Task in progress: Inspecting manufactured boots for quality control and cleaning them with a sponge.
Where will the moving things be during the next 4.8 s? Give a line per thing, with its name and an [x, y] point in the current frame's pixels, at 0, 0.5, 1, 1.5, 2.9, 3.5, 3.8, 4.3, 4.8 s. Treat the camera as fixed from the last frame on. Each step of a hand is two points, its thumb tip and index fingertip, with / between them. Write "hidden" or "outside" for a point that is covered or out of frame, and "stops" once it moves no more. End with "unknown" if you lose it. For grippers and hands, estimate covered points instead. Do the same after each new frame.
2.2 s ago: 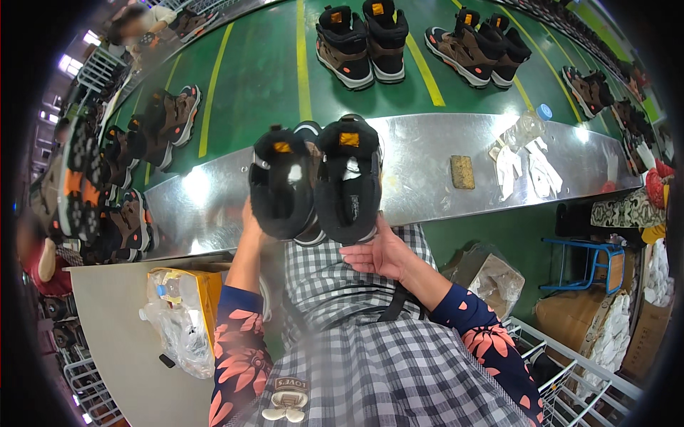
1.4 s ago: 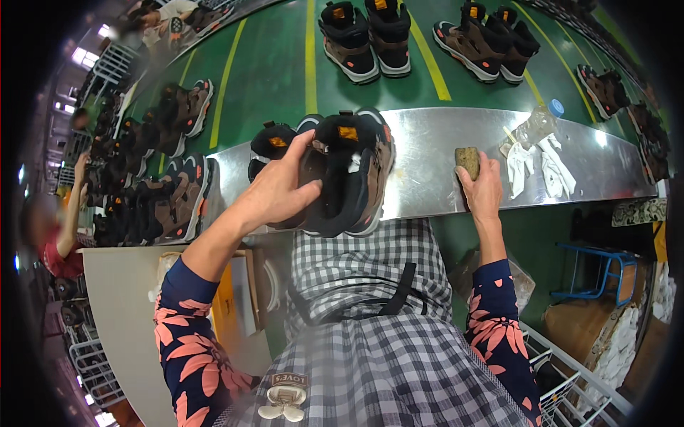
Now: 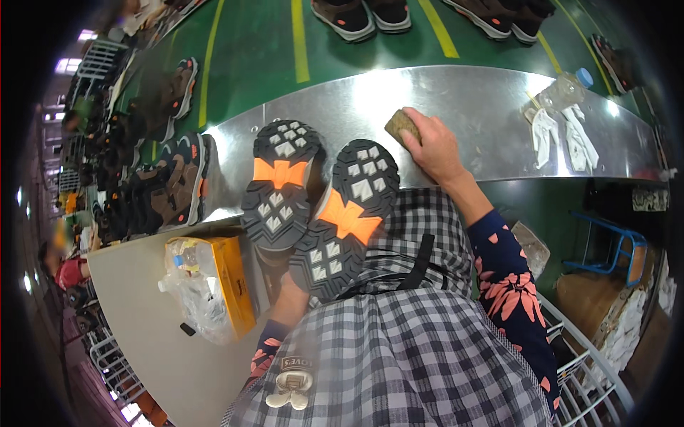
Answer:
brown and black hiking boot: hidden hidden hidden [238, 203] [260, 181] [278, 168] [273, 165] [232, 159] [237, 165]
brown and black hiking boot: hidden hidden hidden [272, 126] [400, 127] [392, 138] [387, 131] [330, 116] [335, 132]
yellow-brown sponge block: [403, 127] [400, 116] [330, 100] [466, 135] [462, 144] stops
right hand: [400, 134]/[400, 109] [403, 117]/[407, 97] [332, 101]/[331, 88] [477, 132]/[479, 117] [448, 128]/[426, 119] [441, 129]/[420, 118] [436, 126]/[414, 113] [372, 146]/[355, 111] [379, 199]/[361, 189]

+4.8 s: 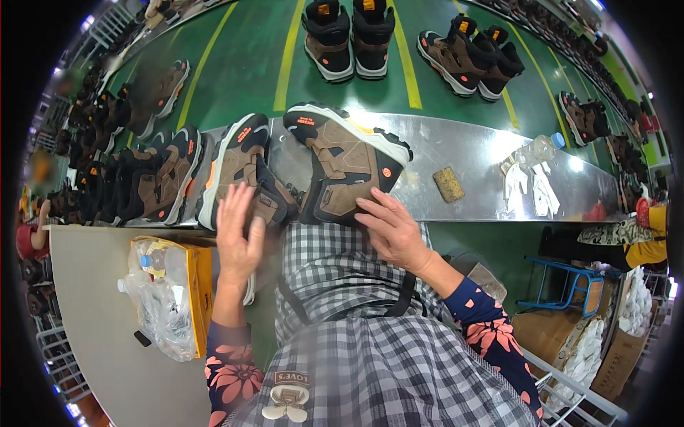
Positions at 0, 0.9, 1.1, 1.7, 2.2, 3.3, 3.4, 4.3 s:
brown and black hiking boot: [244, 171] [259, 186] [258, 185] [287, 152] [273, 125] [220, 172] [206, 155] [178, 80]
brown and black hiking boot: [344, 160] [362, 155] [363, 156] [356, 139] [334, 110] [271, 135] [249, 112] [210, 68]
brown and black hiking boot: [327, 41] [327, 41] [327, 41] [327, 41] [327, 41] [327, 41] [327, 41] [315, 15]
brown and black hiking boot: [372, 37] [372, 37] [372, 37] [372, 37] [372, 37] [372, 37] [372, 37] [364, 6]
left hand: [257, 220]/[249, 188] [191, 194]/[200, 182] [208, 185]/[218, 177] [256, 182]/[268, 179] [246, 166]/[268, 160] [212, 123]/[213, 103] [192, 104]/[192, 90] [326, 61]/[316, 43]
right hand: [373, 228]/[360, 216] [415, 158]/[423, 132] [399, 156]/[404, 132] [374, 169]/[356, 171] [356, 150]/[334, 155] [345, 181]/[341, 175] [345, 181]/[341, 175] [347, 181]/[346, 170]

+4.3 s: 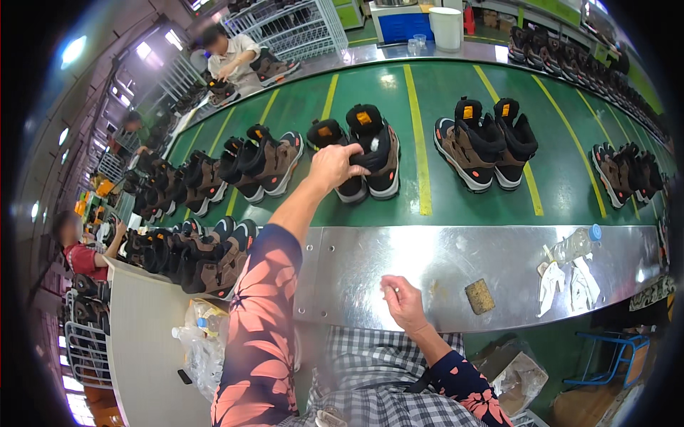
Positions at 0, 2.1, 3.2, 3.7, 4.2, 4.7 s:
brown and black hiking boot: [336, 160] [340, 292] [331, 299] [338, 296] [303, 287] [307, 283]
brown and black hiking boot: [375, 152] [431, 300] [429, 305] [430, 303] [414, 296] [398, 290]
left hand: [368, 173]/[358, 152] [303, 291]/[316, 279] [299, 292]/[311, 278] [305, 292]/[316, 277] [267, 302]/[274, 277] [331, 326]/[347, 302]
right hand: [387, 288]/[386, 278] [471, 301]/[457, 296] [469, 297]/[454, 295] [471, 296]/[457, 289] [455, 297]/[456, 274] [382, 337]/[371, 327]

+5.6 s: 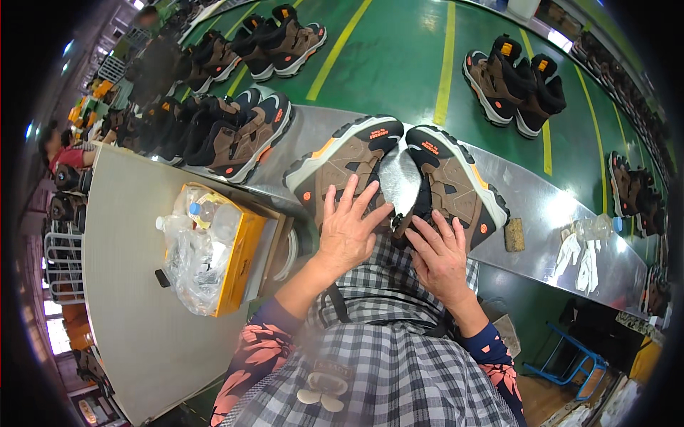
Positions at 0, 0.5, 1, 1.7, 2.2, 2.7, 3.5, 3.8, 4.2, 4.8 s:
brown and black hiking boot: [342, 169] [338, 173] [353, 180] [353, 199] [373, 218] [384, 172] [382, 180] stops
brown and black hiking boot: [454, 187] [447, 197] [444, 199] [447, 219] [452, 227] [423, 172] [463, 180] [466, 180] [472, 183] [475, 175]
left hand: [368, 230]/[390, 205] [367, 240]/[391, 219] [335, 134]/[326, 122] [320, 157]/[321, 167] [331, 170]/[348, 183] [367, 169]/[375, 163] [350, 181]/[348, 177] [278, 224]/[278, 216] [335, 240]/[338, 237] [336, 239]/[339, 233]
right hand: [416, 250]/[410, 233] [484, 220]/[499, 199] [484, 204]/[493, 190] [489, 235]/[489, 217] [490, 239]/[478, 218] [456, 216]/[448, 206] [466, 224]/[463, 220] [467, 224]/[465, 218] [469, 223]/[466, 222] [469, 216]/[465, 216]

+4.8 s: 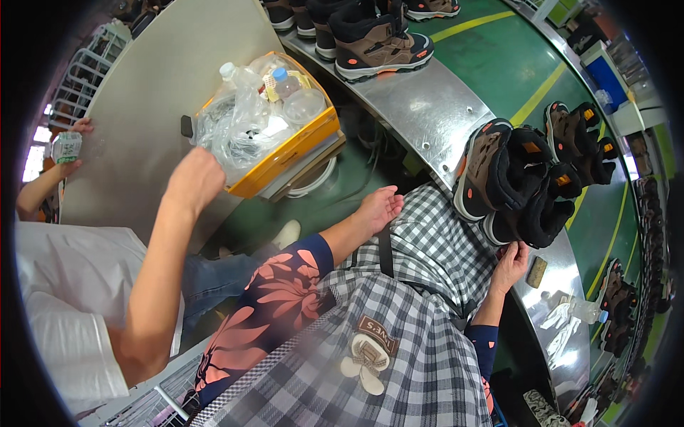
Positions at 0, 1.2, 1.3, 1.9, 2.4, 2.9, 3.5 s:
left hand: [391, 190]/[395, 187] [440, 197]/[445, 190] [525, 212]/[546, 194] [628, 233]/[634, 201] [541, 325]/[568, 309] [465, 279]/[477, 269] [430, 200]/[442, 190]
right hand: [516, 240]/[512, 238] outside outside outside unknown

